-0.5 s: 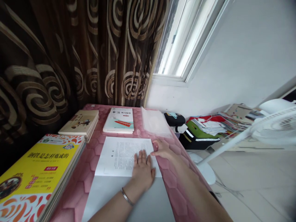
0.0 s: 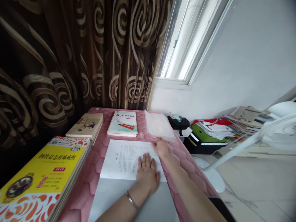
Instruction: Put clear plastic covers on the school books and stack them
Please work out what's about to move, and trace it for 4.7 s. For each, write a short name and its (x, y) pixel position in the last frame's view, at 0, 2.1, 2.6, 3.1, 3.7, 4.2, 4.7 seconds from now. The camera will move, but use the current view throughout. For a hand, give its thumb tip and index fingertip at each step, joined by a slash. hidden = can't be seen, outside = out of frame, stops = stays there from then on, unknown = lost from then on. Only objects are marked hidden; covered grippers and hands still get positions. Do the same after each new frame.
white and teal calligraphy book in a clear plastic cover: (132, 178) (142, 171) (144, 170) (123, 172) stops
left hand: (160, 172)/(154, 159) (92, 177)/(104, 172) (144, 166)/(141, 159) (110, 164)/(112, 162) (100, 170)/(99, 169) stops

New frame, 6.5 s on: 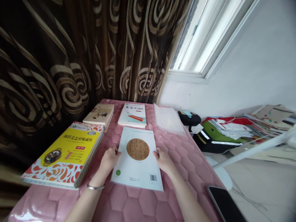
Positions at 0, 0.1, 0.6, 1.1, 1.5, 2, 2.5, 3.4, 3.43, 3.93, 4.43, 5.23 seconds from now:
white and teal calligraphy book in a clear plastic cover: (138, 155) (140, 156) (140, 156) (140, 156) (140, 156) (140, 156) (140, 156) (141, 157) (141, 157) (130, 151) (135, 161) (142, 159)
left hand: (119, 153)/(118, 152) (120, 154)/(119, 152) (121, 155)/(121, 151) (121, 155)/(120, 151) (134, 154)/(136, 144) (136, 137)/(131, 130) (141, 167)/(140, 153) (122, 169)/(118, 169) (122, 169)/(117, 171) (118, 145)/(112, 146) (161, 181)/(164, 178) (119, 149)/(120, 143)
right hand: (155, 151)/(155, 149) (157, 150)/(157, 149) (138, 149)/(140, 140) (141, 145)/(144, 137) (143, 149)/(143, 141) (142, 149)/(143, 141) (143, 149)/(143, 141) (142, 149)/(143, 141) (142, 149)/(143, 141) (142, 151)/(139, 141) (154, 141)/(146, 143) (156, 142)/(156, 138)

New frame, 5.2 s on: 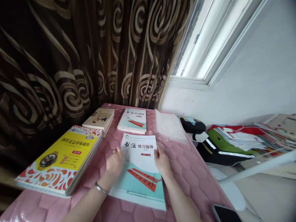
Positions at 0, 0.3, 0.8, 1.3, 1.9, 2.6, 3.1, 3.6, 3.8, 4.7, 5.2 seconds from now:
left hand: (116, 155)/(118, 149) (144, 152)/(144, 144) (135, 140)/(131, 133) (133, 147)/(131, 139) (133, 146)/(131, 138) (134, 147)/(131, 138) (124, 176)/(127, 161) (122, 177)/(125, 162) (122, 177)/(125, 162) (117, 196)/(125, 185) (109, 193)/(117, 182)
right hand: (155, 150)/(155, 145) (155, 151)/(157, 144) (155, 150)/(156, 144) (155, 151)/(156, 144) (139, 141)/(144, 136) (146, 162)/(149, 152) (146, 162)/(148, 153) (125, 180)/(129, 164) (142, 183)/(142, 167) (140, 202)/(138, 178) (164, 206)/(153, 186)

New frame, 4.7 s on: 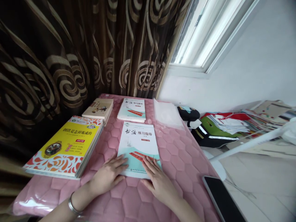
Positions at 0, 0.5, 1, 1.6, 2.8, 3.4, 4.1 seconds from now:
white and teal calligraphy book in a clear plastic cover: (139, 148) (139, 148) (139, 148) (139, 147) (140, 142) (139, 134) (140, 134)
left hand: (122, 176)/(129, 166) (114, 175)/(121, 165) (113, 174)/(121, 164) (132, 178)/(137, 170) (130, 170)/(133, 163) (131, 156)/(135, 151) (121, 153)/(125, 150)
right hand: (143, 179)/(140, 160) (163, 181)/(153, 166) (164, 180)/(154, 167) (142, 180)/(141, 166) (153, 125)/(150, 125) (140, 142)/(140, 140) (156, 158)/(152, 154)

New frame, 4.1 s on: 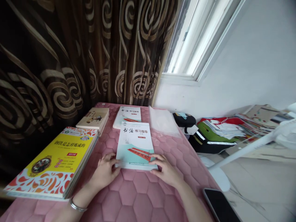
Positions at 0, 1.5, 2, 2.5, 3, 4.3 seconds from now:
white and teal calligraphy book in a clear plastic cover: (136, 144) (135, 150) (134, 147) stops
left hand: (116, 166)/(120, 162) (118, 133)/(122, 134) (120, 132)/(121, 130) (131, 170)/(135, 158) (130, 165)/(134, 158) (109, 162)/(116, 157)
right hand: (153, 170)/(149, 165) (159, 149)/(158, 144) (158, 149)/(155, 145) (158, 150)/(155, 147) (133, 166)/(132, 160) (160, 167)/(155, 159)

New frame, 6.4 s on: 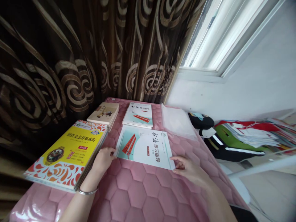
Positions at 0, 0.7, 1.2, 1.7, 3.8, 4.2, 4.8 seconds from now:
white and teal calligraphy book in a clear plastic cover: (144, 146) (145, 147) (144, 144) (144, 144) (143, 140) stops
left hand: (114, 156)/(116, 151) (142, 163)/(145, 160) (125, 157)/(131, 156) (112, 154)/(123, 154) (120, 145)/(122, 139) (124, 147)/(124, 140) (123, 148)/(125, 144)
right hand: (174, 170)/(170, 159) (146, 164)/(144, 158) (163, 167)/(159, 158) (176, 170)/(166, 159) unknown

